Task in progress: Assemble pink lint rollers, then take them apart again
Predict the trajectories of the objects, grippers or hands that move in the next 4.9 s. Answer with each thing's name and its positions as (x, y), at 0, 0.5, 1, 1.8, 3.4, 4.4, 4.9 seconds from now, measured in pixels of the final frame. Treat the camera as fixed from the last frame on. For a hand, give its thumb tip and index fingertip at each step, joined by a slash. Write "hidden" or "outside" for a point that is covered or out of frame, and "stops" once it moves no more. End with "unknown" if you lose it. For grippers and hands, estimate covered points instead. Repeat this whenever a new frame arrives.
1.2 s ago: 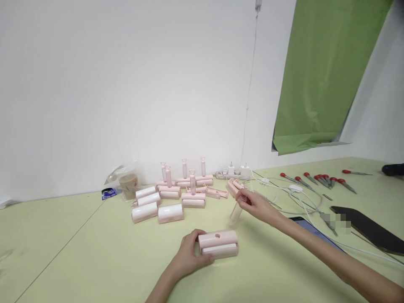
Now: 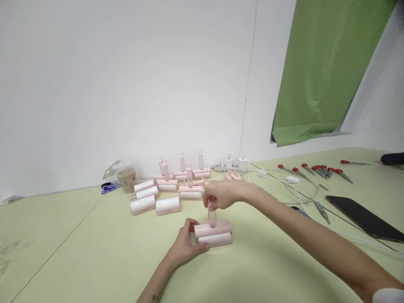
pink lint roller head with white roll: (213, 235) (214, 235) (214, 235) (216, 235) hidden (128, 244) (136, 221)
translucent pink handle tube: (212, 215) (211, 213) (211, 213) (212, 211) hidden (120, 226) (130, 203)
pink heart-shaped handle cap: hidden hidden (249, 198) (213, 194) (212, 195) (113, 209) (125, 189)
white lint roll: (168, 205) (168, 205) (168, 205) (168, 205) (168, 205) (169, 205) (208, 212)
translucent pink roller cover: (169, 210) (169, 210) (169, 210) (169, 210) (169, 210) (170, 210) (210, 208)
left hand: (207, 246)/(199, 228) (205, 250)/(193, 220) (231, 208)/(219, 196) (223, 207)/(216, 213) unknown
right hand: (215, 209)/(210, 212) (238, 189)/(238, 196) (249, 202)/(244, 206) (209, 197)/(212, 205) (203, 203)/(198, 207) (177, 209)/(171, 198) (205, 198)/(199, 201)

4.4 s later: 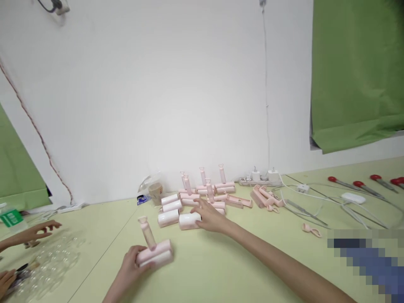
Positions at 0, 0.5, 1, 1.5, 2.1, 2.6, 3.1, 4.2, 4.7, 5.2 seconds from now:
pink lint roller head with white roll: (155, 255) (161, 234) stops
translucent pink handle tube: (148, 237) (157, 216) stops
pink heart-shaped handle cap: (143, 221) (153, 202) stops
white lint roll: (190, 221) (230, 232) (247, 239) (250, 240) (246, 256) (245, 265) (227, 236) (216, 252) (205, 242) (207, 244)
translucent pink roller cover: (190, 226) (229, 228) (246, 236) (235, 216) (219, 231) stops
round pink end cap: hidden hidden hidden hidden (235, 256) (236, 274) (249, 227) (219, 276) (208, 264) (210, 266)
left hand: (152, 262)/(148, 252) (191, 236)/(177, 219) (247, 218)/(238, 220) (232, 201)/(230, 204) (223, 239)/(220, 226) (228, 242)/(234, 233) (214, 229)/(220, 224) (212, 232)/(220, 239) (202, 225)/(210, 230) (205, 225)/(213, 231)
right hand: (197, 225)/(191, 214) (225, 217)/(219, 219) (245, 223)/(234, 228) (247, 222)/(239, 225) (237, 237)/(231, 242) (232, 246)/(227, 257) (247, 223)/(246, 215) unknown

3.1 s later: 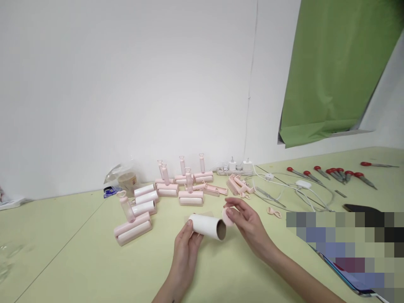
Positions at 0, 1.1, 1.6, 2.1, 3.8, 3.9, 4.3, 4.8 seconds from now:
white lint roll: (207, 226) (194, 244) (183, 235) (185, 237) (198, 256) (196, 265) (194, 270) (196, 229)
translucent pink roller cover: (199, 223) (199, 223) (199, 223) (199, 223) (199, 223) (199, 223) (199, 223) (204, 235)
pink roller frame: (217, 189) (217, 189) (214, 189) (220, 190) hidden (210, 271) (207, 284) (202, 220)
round pink end cap: (228, 215) (196, 266) (185, 256) (187, 258) hidden hidden hidden hidden
left hand: (193, 220)/(199, 214) (190, 222)/(199, 228) (180, 216)/(188, 221) (183, 216)/(191, 222) unknown

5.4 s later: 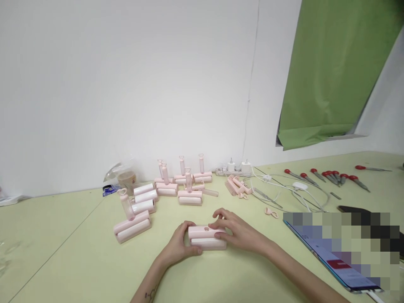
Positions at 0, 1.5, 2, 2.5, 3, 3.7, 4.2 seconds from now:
white lint roll: (207, 241) (213, 248) (206, 255) stops
translucent pink roller cover: (208, 246) (215, 254) (207, 259) (207, 259) (207, 261) stops
pink roller frame: (207, 231) (211, 240) (207, 246) (207, 246) (208, 246) stops
translucent pink handle tube: (211, 193) (212, 225) (201, 226) (205, 230) (203, 229) stops
pink heart-shaped handle cap: (271, 213) (271, 213) (250, 211) (224, 208) (201, 211) stops
left hand: (201, 250)/(196, 228) (208, 261)/(199, 242) (201, 255)/(178, 211) (216, 214)/(212, 221) (187, 206)/(207, 228) (188, 204)/(207, 228) (189, 208)/(206, 221)
right hand: (216, 231)/(209, 227) (210, 223)/(215, 224) (258, 207)/(264, 208) (222, 216)/(223, 209) (199, 215)/(194, 209) (199, 213)/(204, 217) (191, 211)/(186, 213)

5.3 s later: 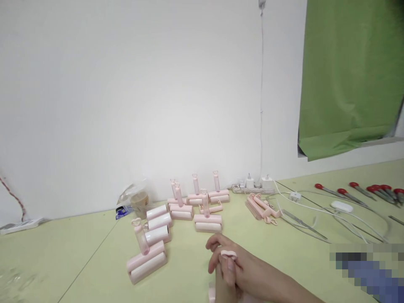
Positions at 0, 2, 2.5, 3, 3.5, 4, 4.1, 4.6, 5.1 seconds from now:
white lint roll: (216, 293) (236, 216) stops
translucent pink handle tube: (229, 276) (232, 196) stops
pink heart-shaped handle cap: (229, 254) (231, 184) stops
white lint roll: (157, 235) (157, 235) (157, 235) (157, 235) (157, 235) (164, 236) (174, 238) (199, 249) (209, 262)
translucent pink roller cover: hidden hidden hidden hidden hidden hidden hidden (199, 260) (208, 277)
pink roller frame: hidden hidden hidden hidden (219, 184) (241, 221) (246, 230) (276, 281) (276, 281)
translucent pink handle tube: hidden hidden hidden hidden (225, 165) (253, 276) (255, 275) (267, 253) (252, 251)
left hand: (227, 256)/(228, 257) (200, 265)/(203, 270) (199, 265)/(203, 270) (199, 264)/(202, 270) (187, 252)/(187, 247) (181, 231)/(181, 228) (187, 235)/(188, 233) (209, 252)/(193, 232) (216, 274)/(195, 242)
right hand: (223, 263)/(210, 255) (227, 198)/(227, 178) unknown

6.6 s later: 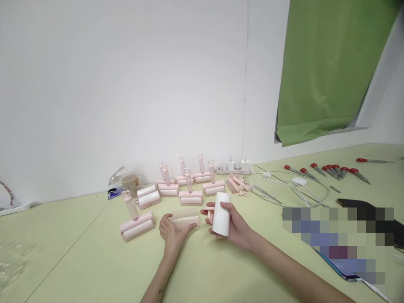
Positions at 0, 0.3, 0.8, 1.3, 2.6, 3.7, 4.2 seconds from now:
white lint roll: (222, 214) (213, 232) (216, 245) (216, 246) (190, 241) stops
pink roller frame: (234, 227) (234, 227) (234, 227) (234, 227) (234, 227) (234, 227) (217, 214)
translucent pink handle tube: hidden (225, 215) (225, 215) (225, 215) hidden (218, 209) hidden
round pink end cap: hidden (201, 231) (195, 222) (202, 226) hidden hidden hidden
left hand: (188, 220)/(172, 214) (200, 223)/(205, 220) (189, 216)/(195, 210) (205, 230)/(208, 216) (187, 222)/(194, 227) (186, 221)/(192, 226) (184, 219)/(190, 224)
right hand: (219, 203)/(211, 204) (206, 222)/(200, 226) (203, 235)/(205, 235) (200, 238)/(201, 241) (215, 223)/(203, 217) (222, 210)/(221, 209) (219, 216)/(217, 219)

